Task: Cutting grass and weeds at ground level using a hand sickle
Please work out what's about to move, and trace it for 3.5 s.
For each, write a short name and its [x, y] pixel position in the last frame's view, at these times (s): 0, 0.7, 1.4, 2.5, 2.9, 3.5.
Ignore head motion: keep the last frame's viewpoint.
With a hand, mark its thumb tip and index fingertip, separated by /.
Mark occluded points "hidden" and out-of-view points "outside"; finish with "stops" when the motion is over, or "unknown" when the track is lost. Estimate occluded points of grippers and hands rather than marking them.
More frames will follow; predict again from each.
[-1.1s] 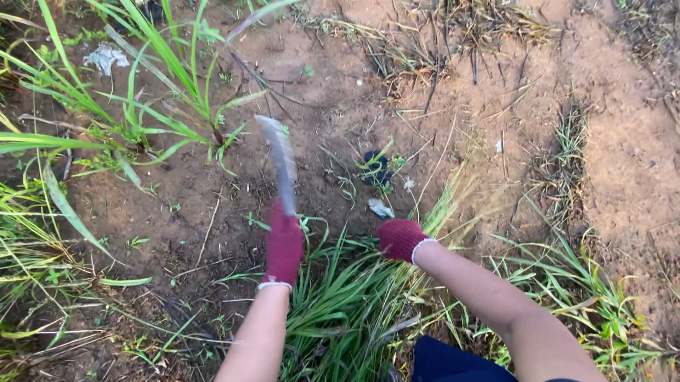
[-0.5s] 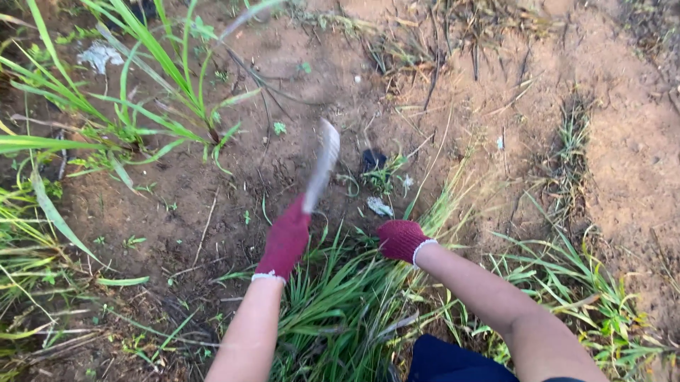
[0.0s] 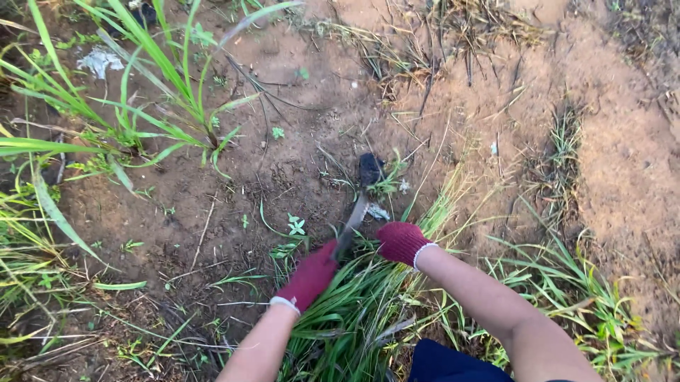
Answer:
curved metal hand sickle: [354, 221] [333, 227] [370, 205] [251, 165] [296, 187] [285, 194]
bunch of long green grass: [382, 273] [385, 263] [389, 278] [392, 270] [400, 270] [401, 267]
small black lump of debris: [370, 169] [370, 169] [382, 189] [408, 202] stops
left hand: [322, 246]/[327, 236] [312, 263]/[317, 246] [350, 226]/[346, 205] [267, 210]/[261, 198] [285, 209]/[278, 194] [280, 237]/[278, 222]
right hand: [379, 249]/[383, 239] [391, 202]/[390, 198] [399, 242]/[404, 238] [398, 236]/[402, 241] [393, 221]/[396, 227] [346, 327]/[316, 283]

